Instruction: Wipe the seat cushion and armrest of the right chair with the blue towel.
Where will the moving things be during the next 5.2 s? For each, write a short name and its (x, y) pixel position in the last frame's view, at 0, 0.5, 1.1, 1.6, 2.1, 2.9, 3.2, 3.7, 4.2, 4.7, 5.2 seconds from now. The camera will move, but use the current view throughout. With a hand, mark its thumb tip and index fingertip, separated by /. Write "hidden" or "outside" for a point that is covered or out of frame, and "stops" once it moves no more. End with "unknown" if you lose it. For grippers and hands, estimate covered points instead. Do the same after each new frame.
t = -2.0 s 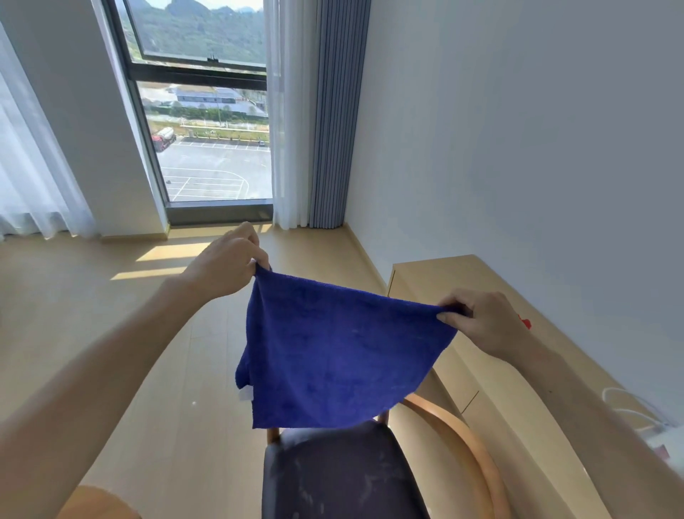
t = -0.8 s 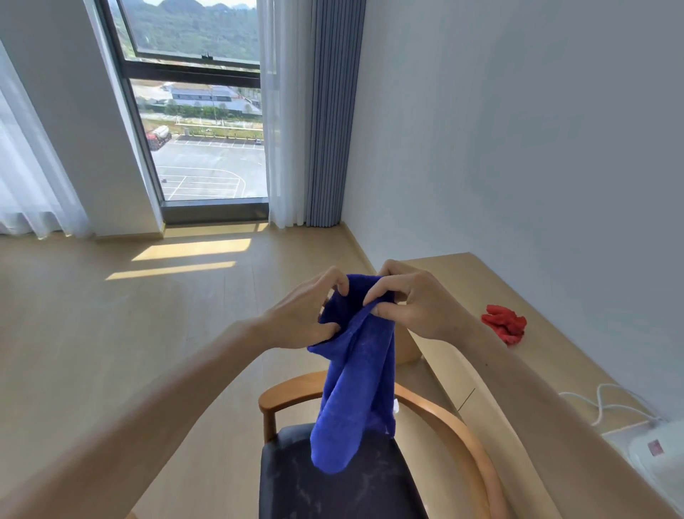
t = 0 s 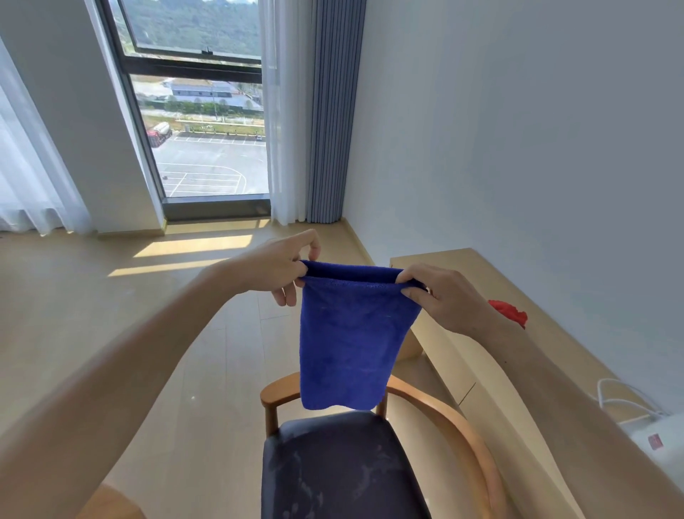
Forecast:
blue towel: (353, 334) (357, 351) (363, 336) (356, 331) (363, 331) (360, 320) (369, 340) (356, 331) (360, 328) (360, 324) (360, 320)
left hand: (299, 262)/(313, 262) (299, 265)/(313, 272) (308, 277)/(313, 272) (320, 248)/(318, 233) (320, 269)/(331, 258) (326, 287)/(327, 264) (322, 280)/(326, 268) (316, 296)/(327, 273) (318, 267)/(321, 261) (318, 298)/(331, 274) (318, 308)/(337, 282)
right hand: (408, 286)/(396, 287) (410, 280)/(395, 278) (406, 301)/(399, 259) (406, 270)/(415, 258) (409, 278)/(406, 268) (399, 316)/(396, 277) (412, 289)/(399, 276) (397, 313)/(397, 301) (393, 289)/(406, 280) (402, 306)/(423, 260) (404, 314)/(398, 291)

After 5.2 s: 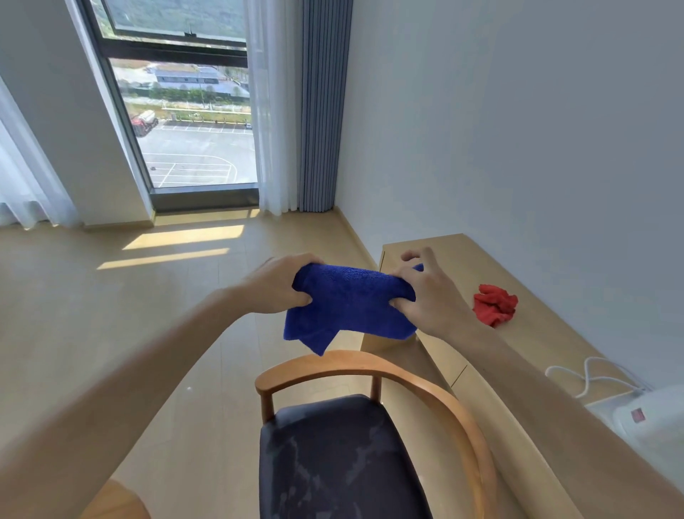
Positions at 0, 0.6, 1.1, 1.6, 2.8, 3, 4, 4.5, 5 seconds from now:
blue towel: (351, 304) (344, 335) (347, 452) (344, 473) (388, 460) (386, 454) (402, 446) (328, 418) outside
left hand: (309, 294)/(327, 267) (323, 305)/(323, 293) (330, 427)/(327, 420) (308, 461)/(302, 448) (289, 479)/(285, 463) (288, 480)/(284, 469) (289, 477)/(279, 469) (287, 476)/(284, 461) (258, 449)/(264, 433)
right hand: (395, 298)/(388, 275) (398, 334)/(369, 303) (368, 460)/(365, 437) (360, 486)/(365, 456) (392, 465)/(387, 440) (385, 459)/(387, 438) (408, 442)/(403, 426) (323, 426)/(319, 409) outside

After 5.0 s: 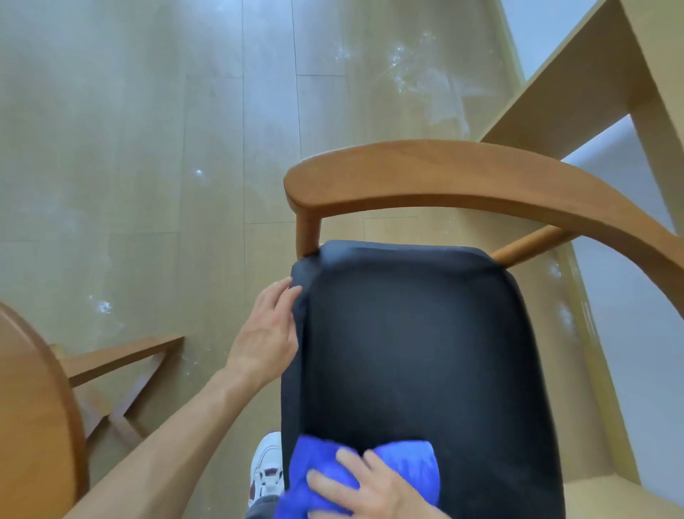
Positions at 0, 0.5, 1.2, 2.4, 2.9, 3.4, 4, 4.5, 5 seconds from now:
blue towel: (358, 476) (385, 293) outside (478, 457) outside outside (523, 503) (510, 505) (476, 450)
left hand: (285, 308)/(297, 281) (291, 298)/(315, 277) (310, 326)/(314, 285) (341, 366)/(348, 314) (371, 416)/(387, 344) stops
right hand: (329, 510)/(328, 483) (399, 294)/(376, 281) (419, 513)/outside (499, 475)/(483, 449) outside outside (493, 485)/(573, 483) outside/(541, 486) (451, 455)/(514, 438)

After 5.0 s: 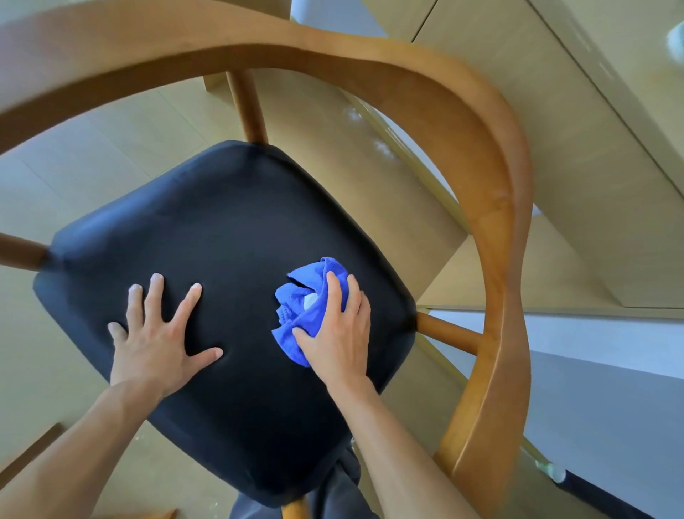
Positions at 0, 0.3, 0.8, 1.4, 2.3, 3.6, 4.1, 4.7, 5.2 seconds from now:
blue towel: (312, 308) (335, 284) (336, 259) (297, 260) (50, 251) (276, 227) (222, 417) (67, 297) (170, 436)
left hand: (223, 352)/(193, 289) (222, 352)/(193, 290) (219, 354)/(192, 291) (219, 356)/(187, 291) (202, 342)/(177, 300) (208, 456)/(195, 398) (177, 439)/(182, 421) (189, 449)/(192, 429) (134, 428)/(125, 390)
right hand: (299, 327)/(331, 278) (342, 284)/(355, 243) (320, 268)/(364, 231) (300, 281)/(307, 241) (66, 273)/(28, 219) (276, 241)/(287, 199) (256, 442)/(212, 424) (91, 296)/(37, 255) (220, 460)/(163, 434)

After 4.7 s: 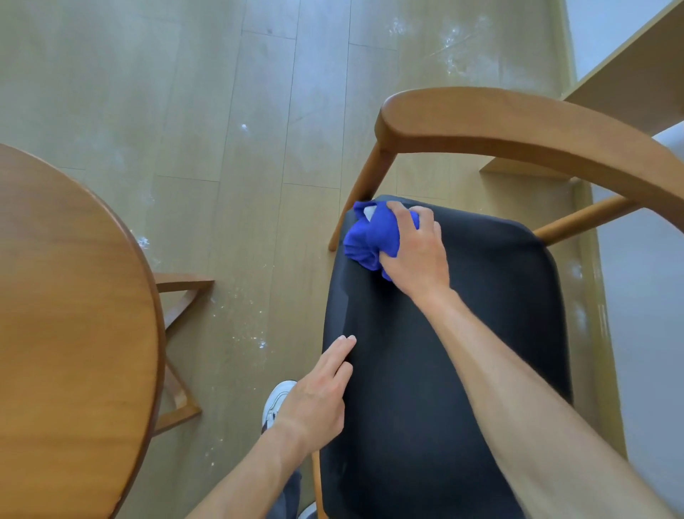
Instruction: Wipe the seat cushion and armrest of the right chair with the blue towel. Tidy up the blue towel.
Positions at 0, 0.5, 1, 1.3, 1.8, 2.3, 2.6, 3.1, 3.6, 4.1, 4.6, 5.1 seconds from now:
blue towel: (375, 238) (360, 383) (388, 373) (395, 236) (378, 326) (375, 428) (370, 243) (387, 326) (415, 458) hidden hidden hidden
left hand: (329, 398)/(347, 389) (364, 357)/(360, 323) (395, 407)/(397, 355) (416, 243)/(401, 192) (384, 357)/(373, 307) (387, 457)/(381, 407) (380, 253)/(366, 207) unknown
right hand: (386, 248)/(392, 204) (362, 435)/(353, 376) (451, 354)/(466, 328) (450, 353)/(467, 324) (451, 353)/(469, 324) (452, 352)/(471, 323) (452, 353)/(471, 322) (450, 353)/(468, 324) (470, 400)/(451, 354) unknown

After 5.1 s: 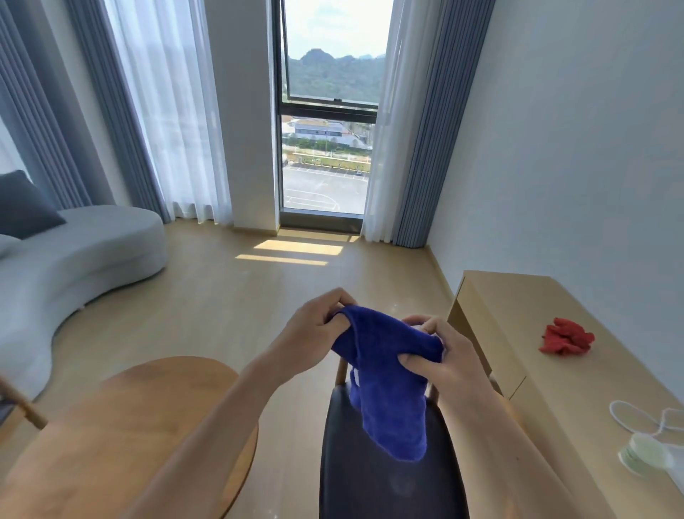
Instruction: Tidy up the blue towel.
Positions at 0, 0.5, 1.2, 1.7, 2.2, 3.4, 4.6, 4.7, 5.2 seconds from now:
blue towel: (389, 377) (343, 362) (333, 346) (290, 318) (348, 339) (325, 363) (333, 365) stops
left hand: (342, 313)/(360, 318) (340, 260)/(356, 267) (352, 193)/(369, 200) (267, 187)/(277, 195) (228, 227)/(248, 230) (235, 269)/(248, 264) (241, 250)/(247, 244) (244, 251)/(246, 242) (240, 270)/(255, 255)
right hand: (402, 356)/(410, 346) (381, 330)/(373, 327) (372, 275)/(367, 268) (412, 273)/(403, 277) (438, 255)/(434, 256) (449, 276)/(445, 271) (454, 275)/(454, 269) (453, 273)/(458, 264) (455, 292)/(448, 279)

